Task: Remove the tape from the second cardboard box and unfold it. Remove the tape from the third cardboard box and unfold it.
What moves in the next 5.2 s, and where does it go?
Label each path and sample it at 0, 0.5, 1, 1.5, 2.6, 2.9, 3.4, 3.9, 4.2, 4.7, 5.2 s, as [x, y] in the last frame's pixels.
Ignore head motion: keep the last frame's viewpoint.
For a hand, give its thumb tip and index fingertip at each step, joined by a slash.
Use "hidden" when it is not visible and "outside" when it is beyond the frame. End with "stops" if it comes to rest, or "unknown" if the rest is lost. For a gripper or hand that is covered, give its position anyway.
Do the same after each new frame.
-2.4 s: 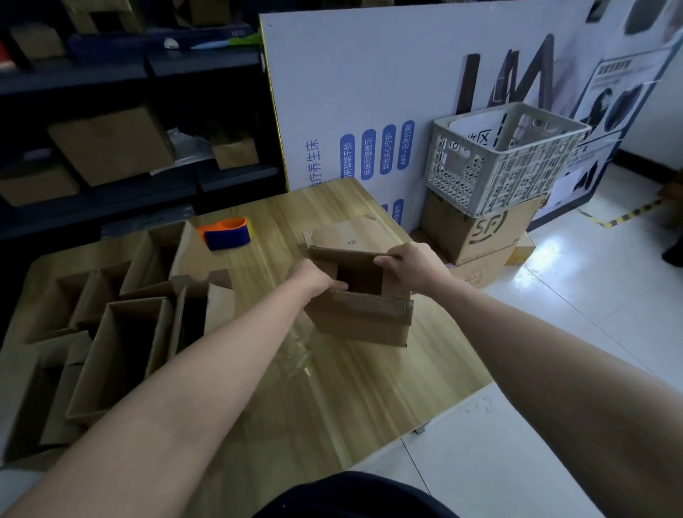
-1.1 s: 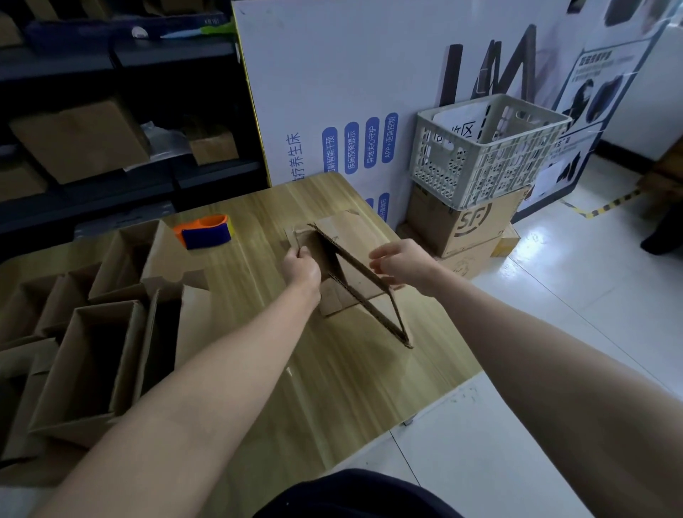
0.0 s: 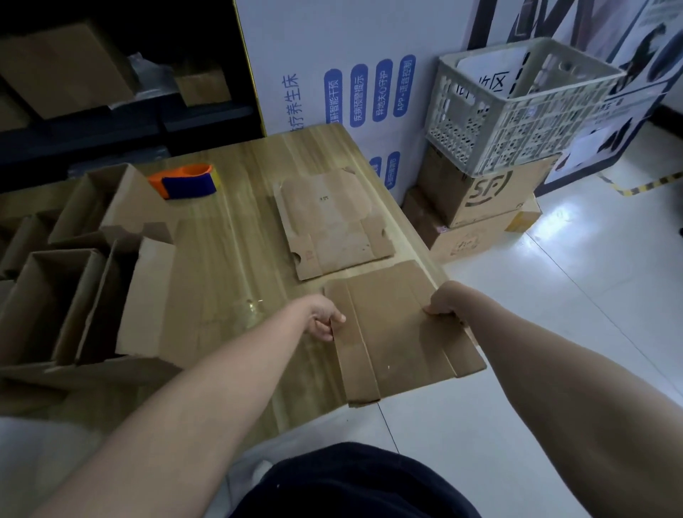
brown cardboard box: [397, 331] [365, 288] [362, 291] [371, 324] stops
brown cardboard box with notched flaps: [141, 304] [141, 304] [141, 304] [141, 304] [113, 322] [175, 258] [320, 248] [360, 278] stops
left hand: [340, 322]/[340, 324] [335, 302]/[321, 283] [314, 305]/[327, 291] [265, 239]/[275, 230] [47, 268]/[48, 230] [131, 266]/[88, 200] [297, 280]/[291, 196] [346, 291]/[355, 227] [352, 259]/[353, 235] [350, 260]/[347, 247] [346, 243]/[344, 245]
right hand: [427, 306]/[436, 301] [396, 280]/[402, 261] [387, 294]/[384, 283] [309, 240]/[305, 224] [96, 268]/[104, 279] [175, 204]/[182, 220] [348, 201]/[353, 214] [380, 287]/[391, 211] [368, 288]/[385, 211] stops

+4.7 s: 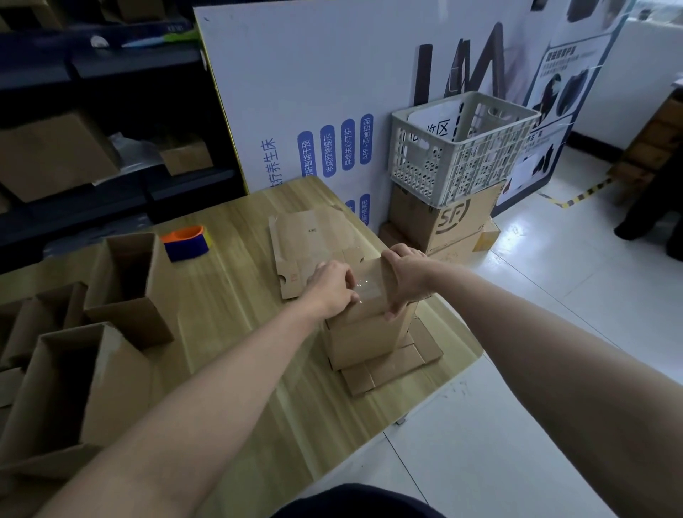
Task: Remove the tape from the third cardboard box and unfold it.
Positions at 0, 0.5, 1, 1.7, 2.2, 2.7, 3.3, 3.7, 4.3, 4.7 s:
brown cardboard box with notched flaps: [368, 313] [368, 312] [369, 313] [368, 313] [369, 314] [369, 313] [368, 308] [354, 318] [356, 286] [353, 308]
strip of clear tape: [361, 288] [362, 285] [363, 285] [362, 282] [360, 284] [360, 295] [295, 341] [293, 339] [298, 279] [304, 301]
left hand: [361, 295]/[355, 284] [355, 281]/[352, 282] [354, 275]/[349, 277] [345, 279]/[340, 282] [340, 281]/[342, 286] [375, 295]/[374, 294] [314, 324]/[296, 323] [308, 343]/[304, 336] [307, 269]/[292, 262] [317, 278]/[305, 265]
right hand: [382, 318]/[380, 250] [381, 319]/[380, 250] [381, 316]/[379, 249] [381, 313]/[380, 247] [382, 315]/[380, 248] [382, 320]/[379, 252] [385, 313]/[378, 247] [342, 338]/[310, 264] [354, 289]/[342, 216] [362, 325]/[353, 257]

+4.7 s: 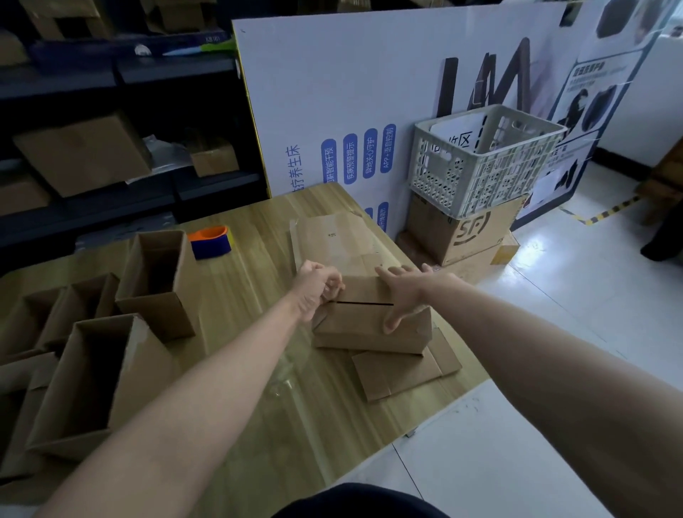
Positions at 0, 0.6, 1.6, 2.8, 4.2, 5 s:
brown cardboard box with notched flaps: [371, 314] [365, 309] [379, 285] [351, 292] [353, 293] [339, 284]
strip of clear tape: [326, 304] [309, 292] [246, 284] [270, 365] hidden hidden
left hand: [340, 282]/[328, 269] [310, 282]/[296, 267] [224, 282]/[226, 274] [266, 364]/[274, 359] [317, 270]/[306, 274] [321, 278]/[292, 278]
right hand: [382, 331]/[375, 263] [358, 329]/[344, 259] [375, 306]/[374, 234] [350, 314]/[340, 245] [371, 276]/[375, 255] [356, 249]/[352, 249]

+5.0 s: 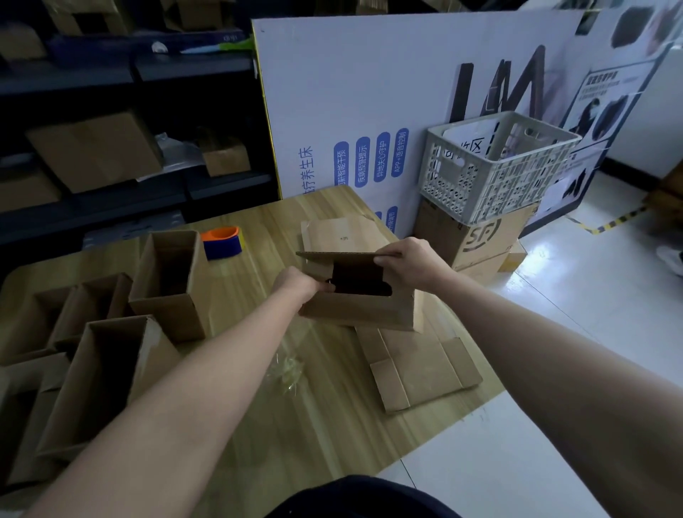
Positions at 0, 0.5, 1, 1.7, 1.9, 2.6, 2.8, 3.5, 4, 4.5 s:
brown cardboard box with notched flaps: [357, 290] [361, 272] [351, 265] [352, 264] [373, 287] [394, 330] [392, 332] [377, 257] [348, 251] [346, 252]
left hand: [339, 284]/[309, 283] [305, 263]/[305, 267] [302, 249]/[300, 256] [307, 273]/[301, 268] [315, 281]/[317, 281] [373, 338]/[344, 329] [372, 347]/[329, 327] [350, 265]/[330, 262] [330, 262]/[308, 254] [330, 268]/[306, 258]
right hand: [377, 255]/[372, 255] [383, 254]/[421, 230] [392, 258]/[398, 246] [391, 264]/[402, 255] [400, 277]/[428, 265] [421, 322]/[436, 309] [419, 338]/[431, 311] [403, 263]/[417, 232] [365, 257]/[379, 242] [365, 257]/[372, 242]

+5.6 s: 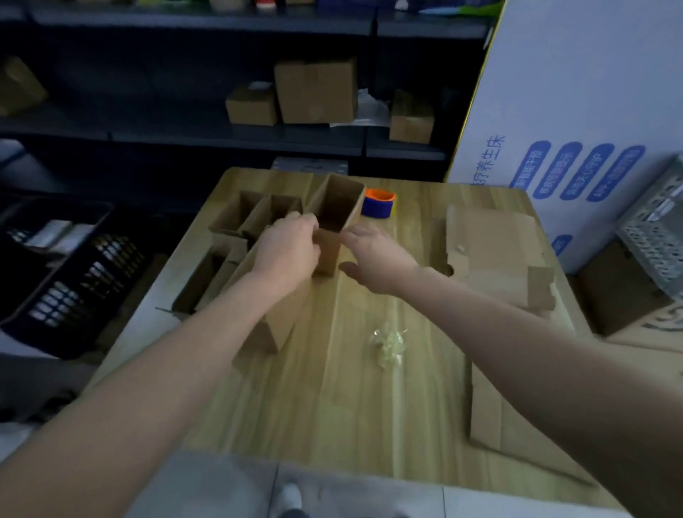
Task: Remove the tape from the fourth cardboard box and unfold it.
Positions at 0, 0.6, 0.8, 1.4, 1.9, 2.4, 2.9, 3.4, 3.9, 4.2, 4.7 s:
narrow brown cardboard box: [275, 304] [283, 287] [286, 300] [438, 298] [542, 372] [525, 391] stops
strip of clear tape: hidden hidden hidden hidden hidden [553, 385] [557, 384] [556, 384] [555, 384] [556, 382] [530, 367]
left hand: [318, 235]/[319, 224] [236, 262]/[241, 245] [259, 255]/[261, 225] [391, 290]/[399, 273] [526, 356]/[531, 351] [550, 361]/[546, 353] [553, 366]/[558, 363] [561, 359]/[550, 355] [559, 366]/[546, 364] [564, 383]/[556, 363] [537, 350]/[544, 356]
right hand: [340, 261]/[332, 231] [264, 299]/[265, 298] [276, 255]/[273, 263] [486, 269]/[476, 277] [640, 372]/[621, 370] [568, 412]/[583, 333] [566, 420]/[584, 333] [563, 414]/[582, 334] [565, 412]/[579, 332] [562, 410]/[577, 331] [567, 412]/[584, 336]

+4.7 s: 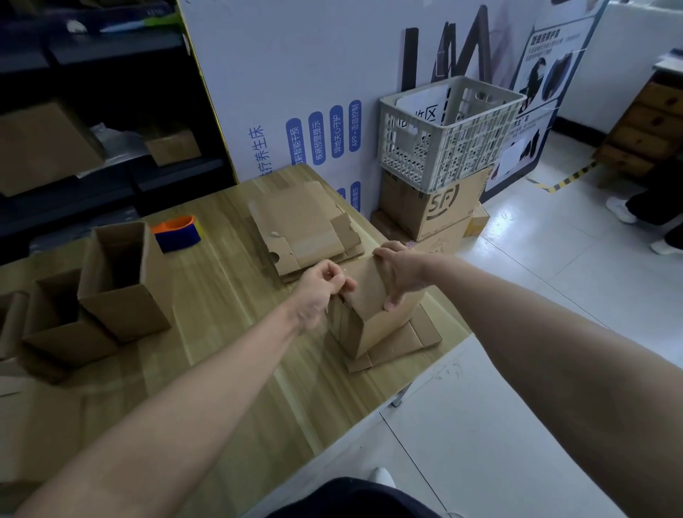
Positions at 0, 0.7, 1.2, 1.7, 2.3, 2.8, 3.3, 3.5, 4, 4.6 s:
narrow brown cardboard box: [371, 308] [380, 308] [396, 298] [404, 307] [375, 287] [352, 257] [328, 267] [319, 269] [312, 281] [302, 295]
strip of clear tape: [344, 294] hidden hidden [372, 279] [300, 250] [219, 293] [264, 341] [260, 359] hidden hidden
left hand: [342, 279]/[344, 281] [350, 251]/[351, 244] [377, 284]/[355, 274] [370, 272]/[367, 270] [286, 264]/[279, 250] [225, 294]/[222, 290] [262, 341]/[265, 335] [251, 355]/[266, 353] [247, 343]/[234, 332] [233, 354]/[229, 341]
right hand: [383, 307]/[371, 250] [372, 310]/[349, 233] [404, 306]/[400, 232] [403, 324]/[387, 255] [372, 298]/[370, 231] [360, 281]/[364, 213] [340, 288]/[338, 220] [331, 290]/[328, 223] [322, 302]/[318, 234] [304, 314]/[305, 249]

